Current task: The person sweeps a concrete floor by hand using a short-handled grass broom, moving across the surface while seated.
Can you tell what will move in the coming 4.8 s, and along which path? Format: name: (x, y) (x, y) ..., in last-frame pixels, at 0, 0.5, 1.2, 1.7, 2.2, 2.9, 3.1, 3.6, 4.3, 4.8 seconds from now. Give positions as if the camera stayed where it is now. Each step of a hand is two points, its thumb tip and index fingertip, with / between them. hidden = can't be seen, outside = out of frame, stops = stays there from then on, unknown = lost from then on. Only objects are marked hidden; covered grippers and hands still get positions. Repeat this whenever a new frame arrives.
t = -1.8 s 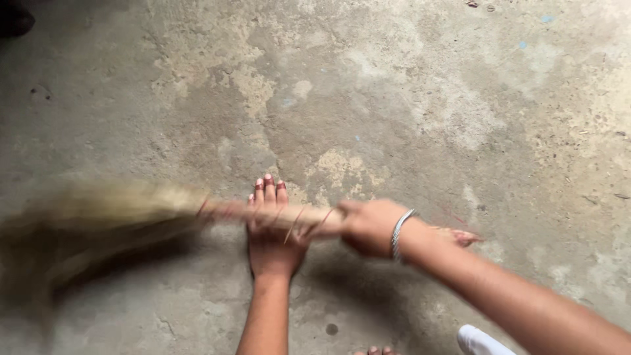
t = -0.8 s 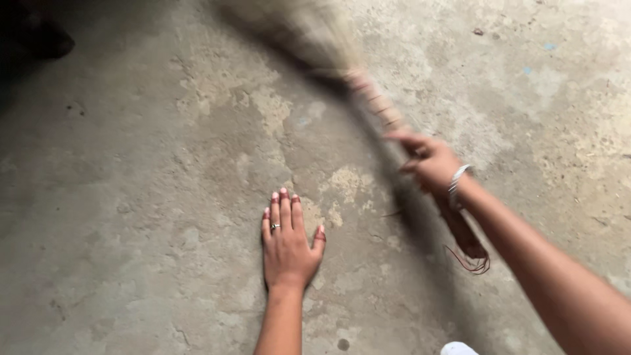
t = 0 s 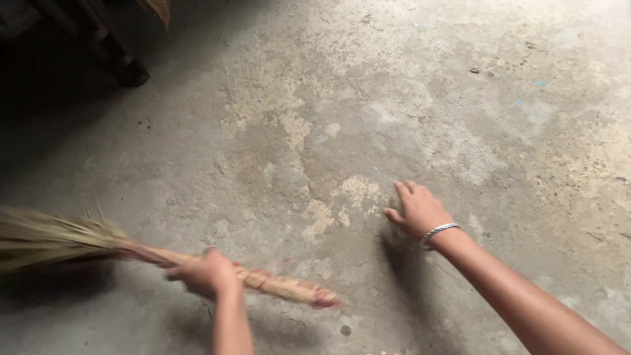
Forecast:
short-handled grass broom: (146, 254) (281, 138) (325, 128) (362, 153) (223, 209) (242, 192) (368, 143) (280, 183) (315, 174) (402, 282)
left hand: (213, 250)/(176, 261) (308, 188)/(269, 158) (334, 183)/(318, 159) (374, 196)/(363, 173) (279, 229)/(252, 226) (309, 210)/(270, 198) (385, 188)/(354, 155) (328, 199)/(303, 198) (357, 207)/(328, 192) (356, 270)/(353, 266)
right hand: (382, 210)/(394, 179) (388, 237)/(404, 184) (391, 238)/(404, 176) (394, 237)/(405, 176) (393, 238)/(409, 177) (444, 268)/(412, 190) (447, 268)/(413, 192) (463, 286)/(423, 206) (438, 230)/(431, 206) outside

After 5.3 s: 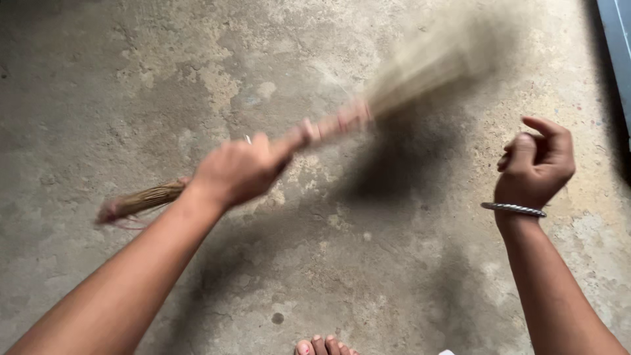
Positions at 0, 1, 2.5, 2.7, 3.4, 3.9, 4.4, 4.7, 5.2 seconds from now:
short-handled grass broom: (335, 125) (305, 97) (390, 215) (378, 183) (391, 174) (366, 259) (340, 120) (245, 170) (355, 98)
left hand: (288, 154)/(307, 136) (289, 134)/(295, 107) (359, 215)/(389, 209) (323, 188)/(358, 181) (353, 183)/(390, 165) (323, 218)/(355, 225) (314, 184)/(320, 167) (178, 231)/(145, 202) (176, 240)/(146, 213)
right hand: (527, 139)/(522, 127) (452, 159)/(443, 157) (436, 178)/(427, 171) (440, 179)/(430, 173) (442, 182)/(433, 175) (410, 181)/(405, 171) (343, 169)/(338, 158) (277, 234)/(273, 208) (344, 129)/(345, 138)

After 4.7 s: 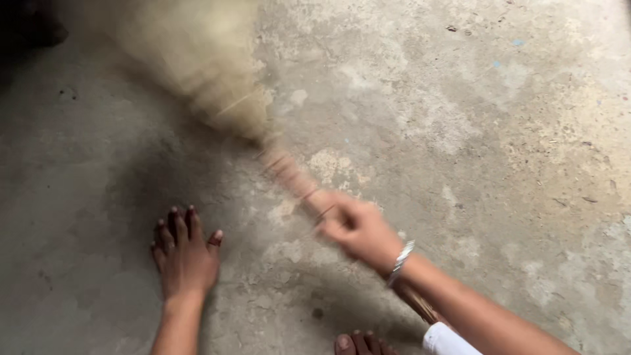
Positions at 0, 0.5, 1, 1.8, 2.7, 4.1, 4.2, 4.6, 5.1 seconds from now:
short-handled grass broom: (286, 170) (387, 97) (209, 211) (267, 159) (347, 79) (282, 112) (338, 77) (136, 257) (347, 74)
left hand: (223, 228)/(193, 201) (220, 237)/(193, 212) (218, 240)/(194, 213) (218, 236)/(196, 216) (221, 231)/(188, 203) stops
right hand: (317, 228)/(312, 205) (377, 128)/(378, 136) (265, 232)/(254, 214) (314, 187)/(295, 177) (341, 113)/(347, 113) (314, 158)/(308, 135) (335, 123)/(335, 115) (237, 269)/(216, 233) (332, 139)/(340, 120)

